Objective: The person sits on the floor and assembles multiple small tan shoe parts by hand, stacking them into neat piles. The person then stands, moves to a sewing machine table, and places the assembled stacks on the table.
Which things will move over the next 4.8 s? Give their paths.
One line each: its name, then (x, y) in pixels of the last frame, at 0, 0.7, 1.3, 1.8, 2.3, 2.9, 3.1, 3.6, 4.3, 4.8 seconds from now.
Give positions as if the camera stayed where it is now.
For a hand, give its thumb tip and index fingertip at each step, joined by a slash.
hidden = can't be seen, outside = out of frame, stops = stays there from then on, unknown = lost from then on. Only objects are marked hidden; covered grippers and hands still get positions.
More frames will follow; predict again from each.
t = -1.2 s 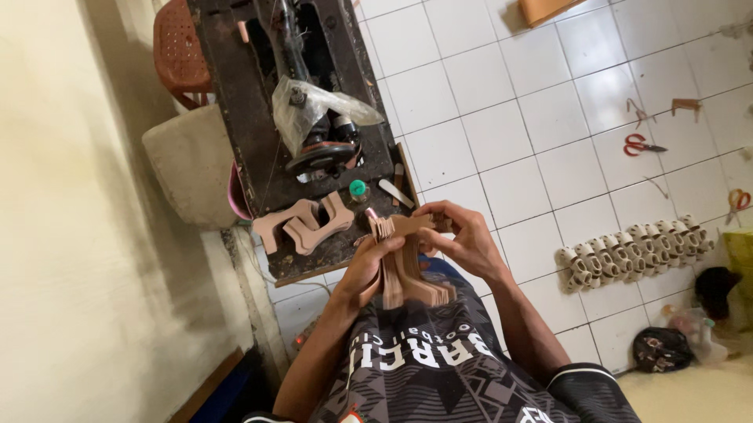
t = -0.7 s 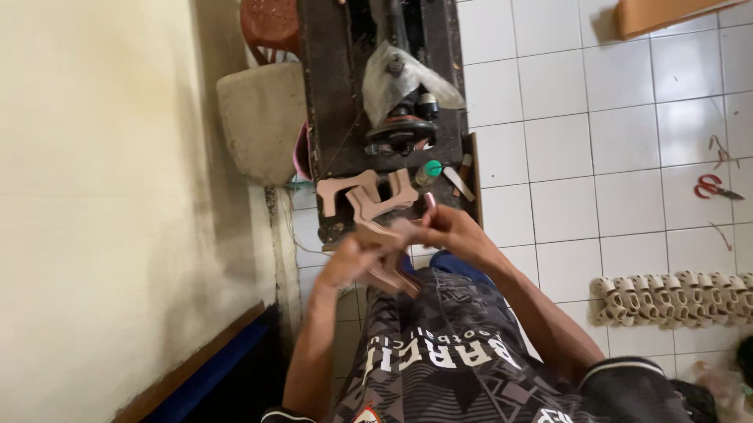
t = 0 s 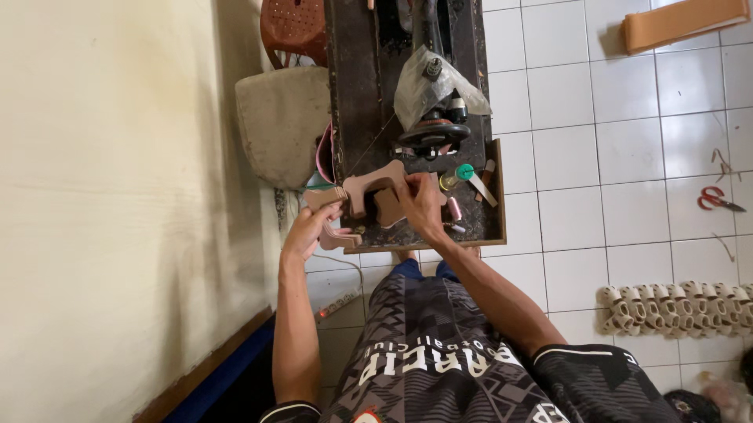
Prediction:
stack of tan shoe parts: (332, 215) (408, 213) (405, 208) (407, 218) (421, 230) (503, 204) (532, 123) outside outside outside
left hand: (334, 202)/(342, 201) (396, 214)/(396, 211) (396, 215)/(373, 214) (408, 227)/(398, 210) (424, 249)/(390, 218) (541, 225)/(488, 195) (585, 148)/(531, 120) outside outside outside
right hand: (396, 181)/(405, 176) (429, 220)/(439, 199) (421, 204)/(440, 177) (420, 216)/(431, 203) (432, 233)/(435, 213) (550, 209)/(537, 202) (576, 125)/(549, 142) outside outside outside

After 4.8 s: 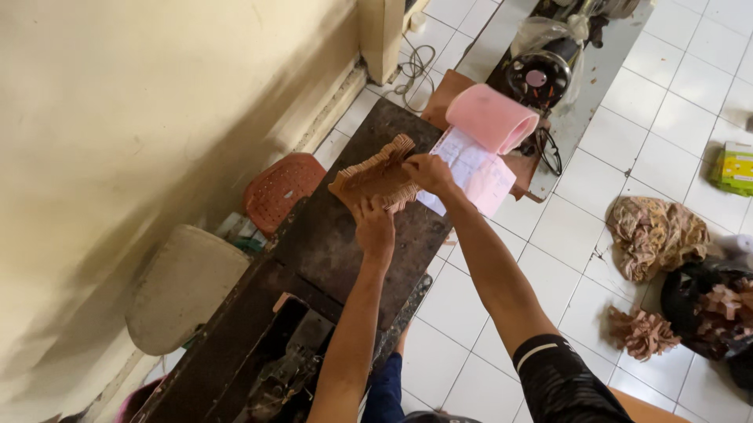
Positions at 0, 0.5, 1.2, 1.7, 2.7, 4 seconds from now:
stack of tan shoe parts: outside outside outside outside outside (371, 297)
left hand: (394, 205)/(375, 186) (396, 392)/(393, 377) outside outside outside (374, 256)/(356, 303)
right hand: (395, 161)/(397, 156) (410, 334)/(414, 323) outside outside outside (416, 301)/(400, 290)

